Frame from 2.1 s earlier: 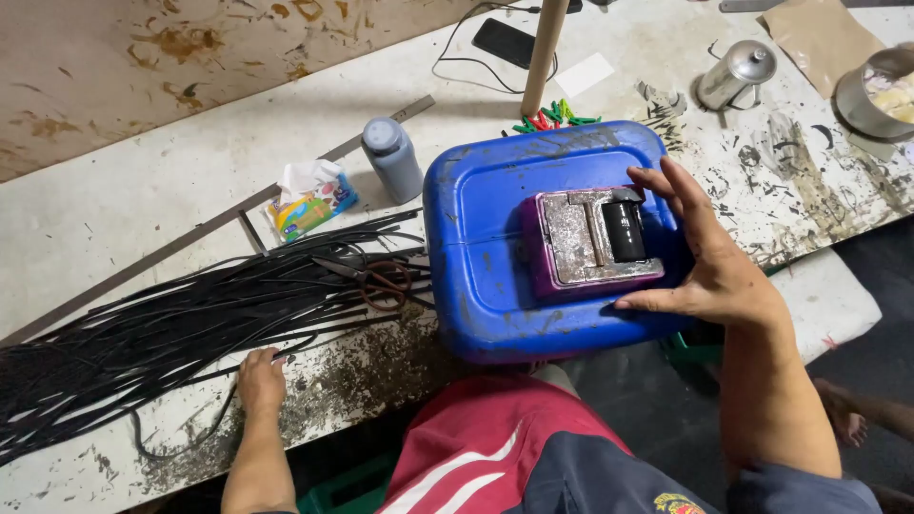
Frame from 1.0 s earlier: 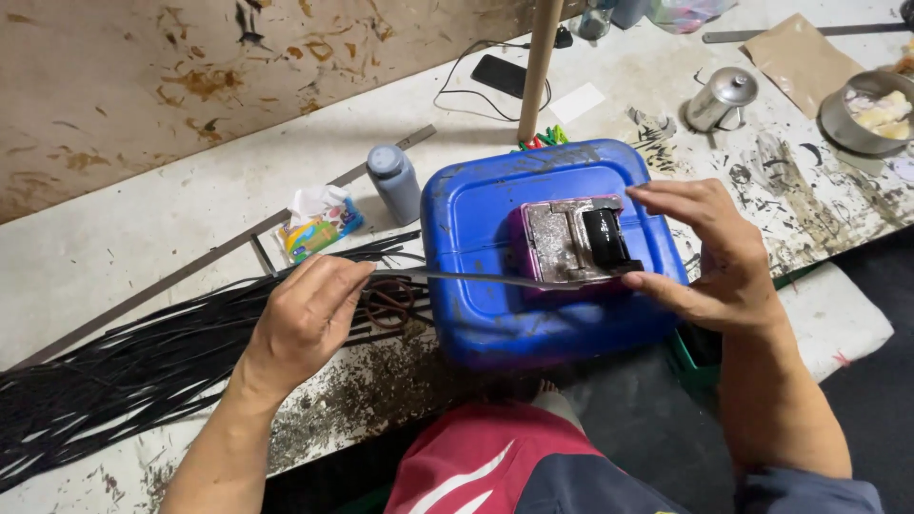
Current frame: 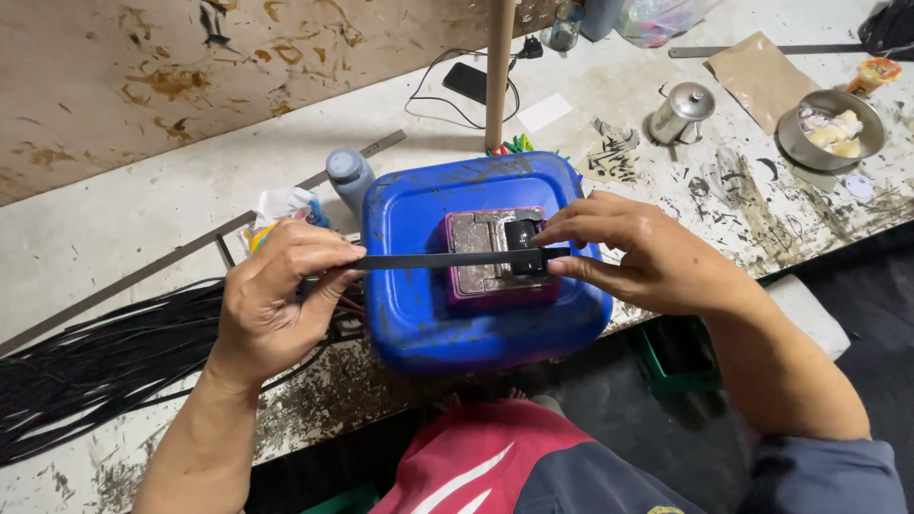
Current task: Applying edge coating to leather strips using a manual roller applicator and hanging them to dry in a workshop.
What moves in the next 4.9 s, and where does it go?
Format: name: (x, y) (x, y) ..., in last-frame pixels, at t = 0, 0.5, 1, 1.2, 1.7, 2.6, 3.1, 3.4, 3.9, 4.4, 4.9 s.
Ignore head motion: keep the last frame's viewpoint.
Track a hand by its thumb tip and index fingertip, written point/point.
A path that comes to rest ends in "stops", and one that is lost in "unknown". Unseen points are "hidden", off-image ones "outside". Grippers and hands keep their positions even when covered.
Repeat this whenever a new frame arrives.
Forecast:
black leather strip: (436, 260) (418, 249) (418, 224) (464, 227) (488, 224) (498, 203) (538, 230) (556, 241) (561, 228) (572, 226) (566, 222)
stained wiping tissue: (614, 161) (614, 161) (614, 161) (614, 161) (614, 161) (614, 161) (614, 161) (614, 161) (614, 161) (650, 180) (703, 143)
left hand: (355, 266)/(360, 256) (334, 250)/(336, 236) (348, 234)/(343, 191) (441, 245)/(447, 210) (459, 233)/(462, 232) (468, 215)/(480, 212) (497, 243)/(514, 239) (522, 257)/(526, 247) (532, 249)/(530, 243) (542, 245)/(540, 238) (535, 240)/(538, 235)
right hand: (545, 262)/(530, 245) (536, 239)/(521, 251) (514, 251)/(509, 240) (504, 239)/(497, 238) (572, 182)/(538, 189) (573, 182)/(556, 174) (623, 151)/(618, 144) (604, 193)/(600, 181) (609, 194)/(607, 191) (626, 213)/(624, 209) (672, 182)/(680, 188)

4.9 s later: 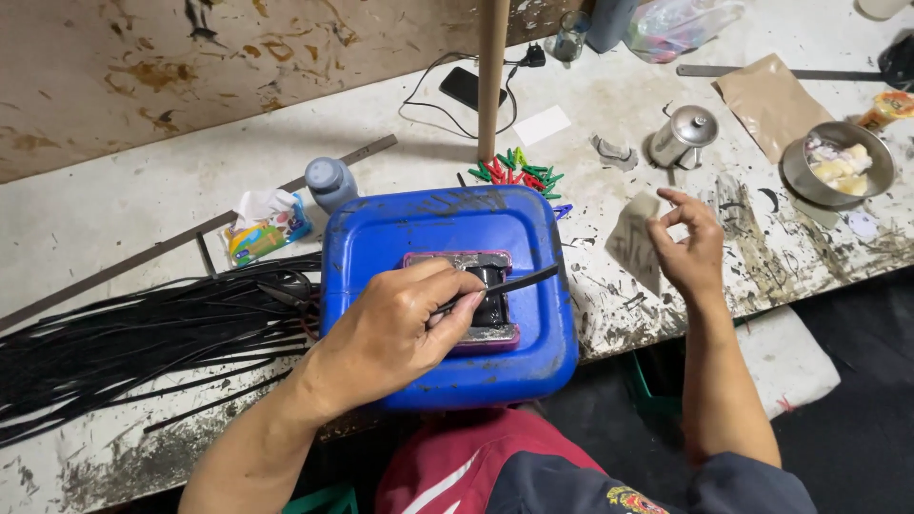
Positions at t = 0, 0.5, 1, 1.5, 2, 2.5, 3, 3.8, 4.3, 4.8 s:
black leather strip: (511, 284) (512, 299) (504, 326) (511, 338) (523, 333) (507, 328) (495, 357) (503, 398) (473, 381) (476, 393)
stained wiping tissue: (637, 240) (566, 306) (513, 355) (517, 377) (527, 384) (601, 264) (562, 305) (576, 301) stops
left hand: (477, 301)/(482, 295) (477, 317)/(482, 308) (484, 337)/(495, 325) (493, 348)/(499, 339) (502, 348)/(507, 340) (466, 334)/(469, 328) (454, 356)/(457, 353) (462, 403)/(468, 386) (465, 388)/(450, 374) (502, 384)/(487, 365)
right hand: (652, 221)/(659, 228) (572, 324)/(625, 340) (519, 326)/(531, 314) (539, 321)/(555, 318) (551, 321)/(565, 314) (602, 208)/(606, 202) (599, 295)/(603, 302) (378, 443)/(366, 412) (347, 441)/(327, 408) (382, 433)/(365, 411)

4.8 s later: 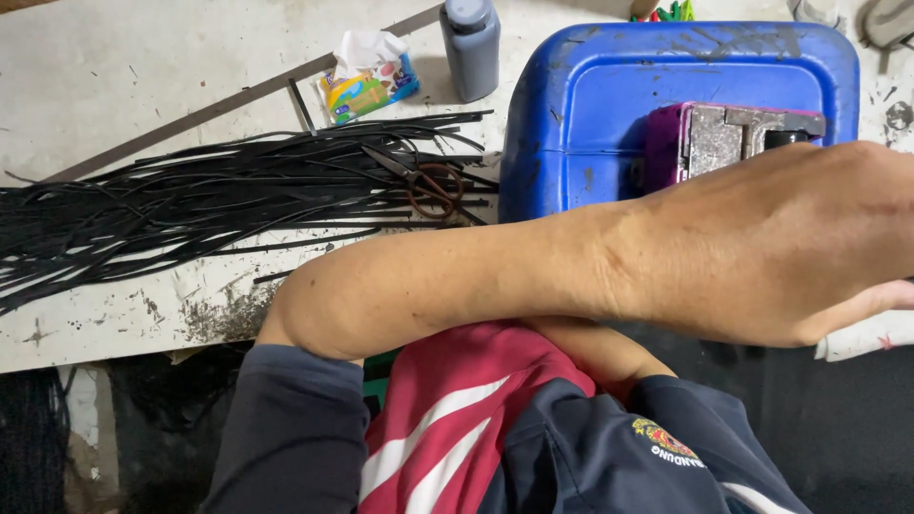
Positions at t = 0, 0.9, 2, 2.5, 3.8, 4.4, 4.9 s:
black leather strip: outside outside (895, 206) (792, 199) (765, 205) (794, 205) (801, 207)
left hand: (913, 291)/outside outside (819, 215)/(854, 195) (745, 210)/(771, 188) (725, 207)/(747, 204) (748, 198)/(750, 215) (745, 204)/(771, 204)
right hand: (497, 318)/(479, 294) (632, 346)/(613, 328) outside (865, 205)/(855, 191) (807, 207)/(804, 199) (825, 210)/(833, 202) (846, 217)/(857, 202)

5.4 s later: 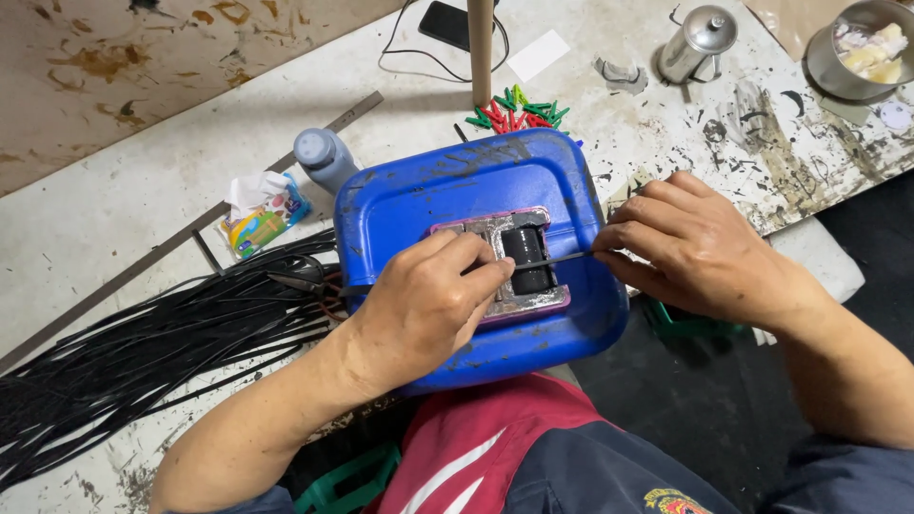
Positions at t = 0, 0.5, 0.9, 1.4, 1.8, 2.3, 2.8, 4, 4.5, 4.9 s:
right hand: (594, 255)/(602, 241) (623, 247)/(633, 237) (559, 269)/(562, 243) (537, 255)/(560, 255) (571, 253)/(589, 249) (610, 243)/(632, 237) (587, 262)/(587, 228) (616, 243)/(635, 239) (584, 262)/(588, 238) (551, 251)/(560, 254)

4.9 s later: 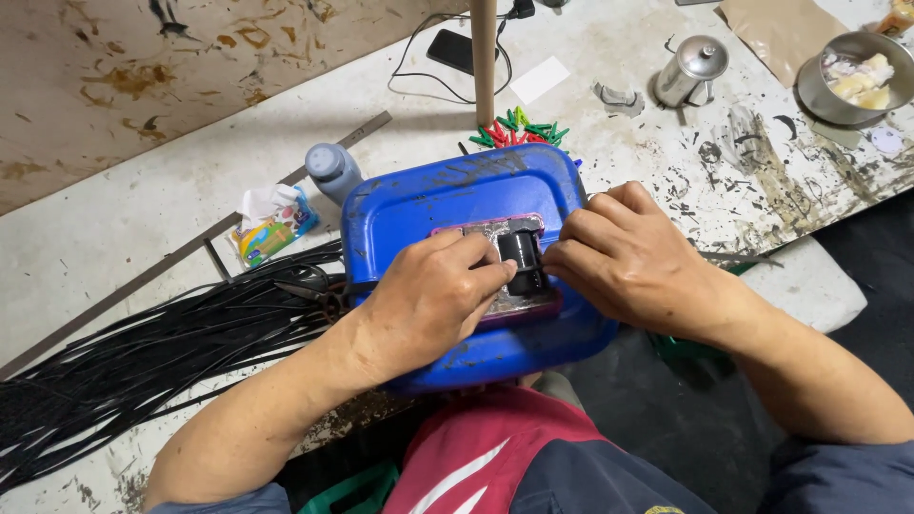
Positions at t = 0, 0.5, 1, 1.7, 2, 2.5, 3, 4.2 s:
black leather strip: (530, 268) (545, 266) (560, 262) (565, 259) (550, 263) (530, 270) (552, 266) (531, 269)
right hand: (546, 255)/(555, 258) (588, 255)/(598, 250) (639, 248)/(652, 244) (634, 254)/(651, 241) (585, 262)/(598, 243) (547, 262)/(557, 260) (594, 261)/(614, 253) (546, 257)/(570, 260)

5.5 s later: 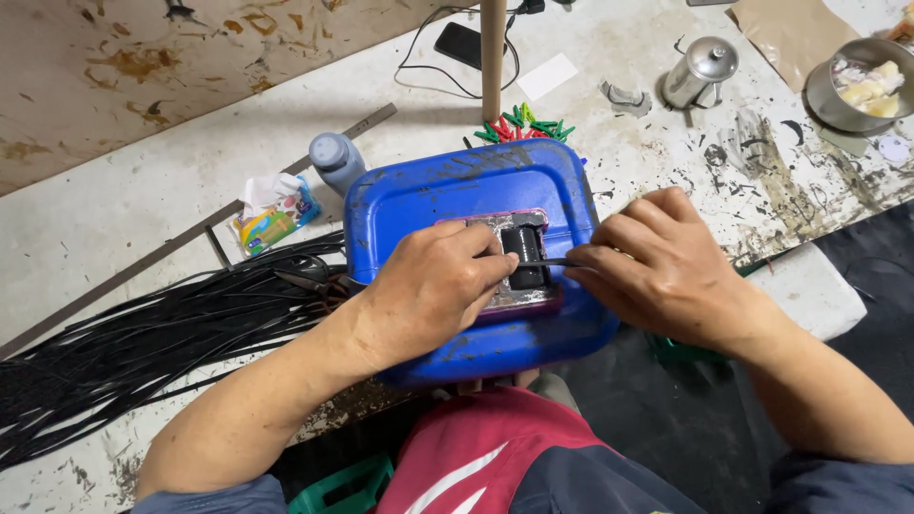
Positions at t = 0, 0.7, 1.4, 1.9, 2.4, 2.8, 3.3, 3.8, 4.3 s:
black leather strip: (541, 263) (545, 262) (566, 260) (532, 264) (544, 264) (560, 261) (566, 259) (528, 264) (549, 262)
right hand: (561, 270)/(572, 254) (570, 257)/(590, 253) (637, 264)/(647, 258) (542, 260)/(554, 257) (567, 257)/(588, 258) (607, 255)/(622, 253) (627, 256)/(643, 256) (535, 258)/(549, 255) (579, 255)/(594, 255)

